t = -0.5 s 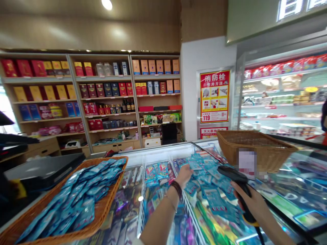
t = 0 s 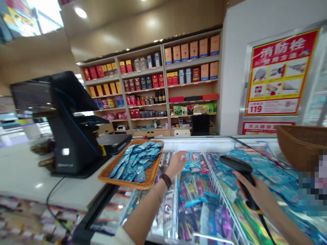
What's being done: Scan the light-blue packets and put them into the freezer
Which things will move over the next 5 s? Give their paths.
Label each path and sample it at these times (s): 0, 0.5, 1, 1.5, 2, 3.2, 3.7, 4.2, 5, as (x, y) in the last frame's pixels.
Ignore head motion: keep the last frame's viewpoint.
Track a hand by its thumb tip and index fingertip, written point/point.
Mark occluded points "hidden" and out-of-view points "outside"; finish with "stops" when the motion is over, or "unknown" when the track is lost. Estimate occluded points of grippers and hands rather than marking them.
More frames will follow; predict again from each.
black and yellow barcode scanner: (243, 175) (186, 171) (190, 171) (194, 171) (190, 176) (256, 174) (238, 170) (221, 168) (194, 173)
light-blue packet: hidden (136, 158) (140, 160) (171, 158) (169, 162) (207, 159) (250, 158) hidden hidden
left hand: (185, 158)/(189, 153) (141, 166)/(142, 162) (144, 157)/(147, 156) (172, 167)/(172, 163) (171, 170)/(170, 167) (204, 163)/(199, 158) (248, 158)/(243, 149) (161, 155)/(163, 149) (150, 169)/(151, 164)
right hand: (232, 171)/(239, 185) (179, 170)/(186, 181) (183, 171)/(189, 182) (187, 171)/(191, 182) (184, 176)/(191, 187) (246, 168)/(252, 181) unknown

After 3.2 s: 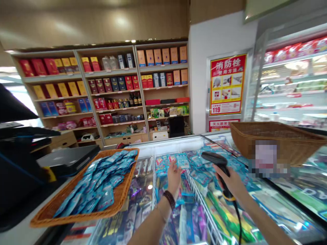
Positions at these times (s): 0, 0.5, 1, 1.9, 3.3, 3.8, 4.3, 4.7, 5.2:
black and yellow barcode scanner: (220, 169) (206, 169) (192, 169) (168, 180) (171, 180) (169, 182) (186, 175) (246, 171) (255, 176)
light-blue packet: (181, 161) (215, 154) hidden hidden hidden hidden hidden hidden hidden
light-blue packet: hidden hidden hidden (119, 178) hidden (141, 174) (153, 177) (191, 168) (213, 161)
left hand: (179, 167)/(174, 161) (213, 155)/(209, 147) (133, 167)/(135, 159) (121, 186)/(122, 179) unknown

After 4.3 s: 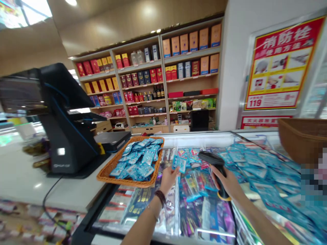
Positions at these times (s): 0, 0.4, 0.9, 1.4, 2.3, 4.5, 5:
black and yellow barcode scanner: (216, 167) (305, 178) (320, 186) (207, 161) (198, 167) outside (221, 163)
light-blue packet: (179, 164) (221, 162) (251, 160) hidden hidden hidden hidden
light-blue packet: hidden hidden hidden hidden (169, 157) (251, 155) hidden
left hand: (182, 165)/(178, 177) (222, 162)/(213, 170) (246, 157)/(239, 148) (161, 158)/(163, 153) (166, 158)/(163, 155) (248, 156)/(242, 149) (166, 155)/(169, 150)
right hand: (210, 166)/(215, 176) (287, 171)/(294, 184) (299, 177)/(303, 191) (200, 160)/(204, 169) (191, 167)/(193, 174) (318, 180)/(326, 198) (212, 161)/(218, 171)

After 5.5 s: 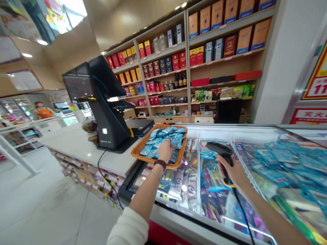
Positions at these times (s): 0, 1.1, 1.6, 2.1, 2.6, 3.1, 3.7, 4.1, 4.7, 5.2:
black and yellow barcode scanner: (224, 156) (224, 164) (240, 161) outside outside (265, 157) (226, 162) (227, 163) (226, 164) (225, 166)
light-blue packet: (173, 142) (194, 149) (203, 152) (272, 160) (312, 155) hidden hidden hidden hidden hidden
light-blue packet: hidden (176, 143) (176, 143) (176, 143) (176, 143) (176, 142) (176, 142) (179, 135) (196, 150) (193, 148)
left hand: (173, 145)/(172, 143) (197, 151)/(196, 151) (204, 154)/(202, 153) (275, 164)/(265, 165) (298, 162)/(288, 148) (188, 143)/(189, 138) (174, 151)/(176, 140) (180, 137)/(178, 135) (199, 153)/(196, 152) (196, 152)/(192, 151)
right hand: (216, 155)/(221, 166) (217, 164)/(226, 176) (232, 160)/(240, 173) outside outside (253, 154)/(256, 163) (219, 159)/(218, 163) (220, 160)/(220, 164) (218, 164)/(226, 175) (218, 165)/(226, 178)

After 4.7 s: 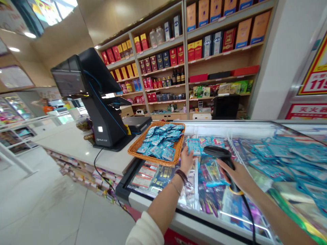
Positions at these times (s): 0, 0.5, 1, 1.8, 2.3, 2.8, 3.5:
black and yellow barcode scanner: (223, 160) (222, 162) (229, 158) outside (297, 155) (222, 152) (228, 155)
light-blue packet: (194, 146) (191, 144) (194, 146) (306, 149) hidden hidden hidden
left hand: (197, 149)/(193, 149) (193, 148)/(190, 148) (196, 148)/(193, 148) (301, 154)/(298, 150) (219, 141)/(222, 135) (170, 155)/(169, 146) (168, 148)/(166, 143)
right hand: (215, 160)/(223, 171) (215, 162)/(223, 174) (221, 158)/(229, 170) outside (280, 148)/(287, 163) (213, 151)/(219, 163) (218, 154)/(222, 160)

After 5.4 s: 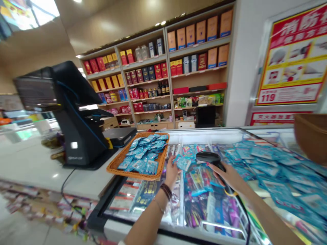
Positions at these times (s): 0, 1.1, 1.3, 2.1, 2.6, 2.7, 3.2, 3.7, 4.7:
black and yellow barcode scanner: (214, 164) (298, 171) (250, 159) (204, 162) (203, 161) (204, 161) (195, 167) (195, 168) outside
light-blue packet: (182, 163) (245, 150) hidden hidden hidden hidden hidden hidden hidden
light-blue packet: hidden hidden hidden (150, 156) (171, 145) (178, 151) (176, 154) (175, 154) (248, 150)
left hand: (181, 161)/(179, 156) (244, 156)/(238, 144) (211, 160)/(212, 153) (153, 165)/(152, 159) (169, 147)/(166, 146) (176, 152)/(173, 151) (177, 160)/(174, 153) (177, 159)/(173, 153) (250, 154)/(242, 153)
right hand: (209, 164)/(216, 174) (282, 165)/(288, 176) (240, 156)/(244, 165) (195, 161)/(200, 167) (196, 161)/(200, 168) (196, 161)/(200, 169) (190, 168)/(198, 178) (190, 169)/(198, 179) (317, 170)/(326, 188)

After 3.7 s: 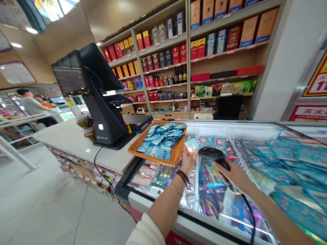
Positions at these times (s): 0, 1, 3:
black and yellow barcode scanner: (218, 161) outside (225, 157)
light-blue packet: (193, 144) (293, 149) hidden
left hand: (195, 150)/(191, 143) (295, 154)/(282, 151) (200, 152)/(196, 145)
right hand: (211, 161)/(220, 173) outside (216, 155)/(222, 165)

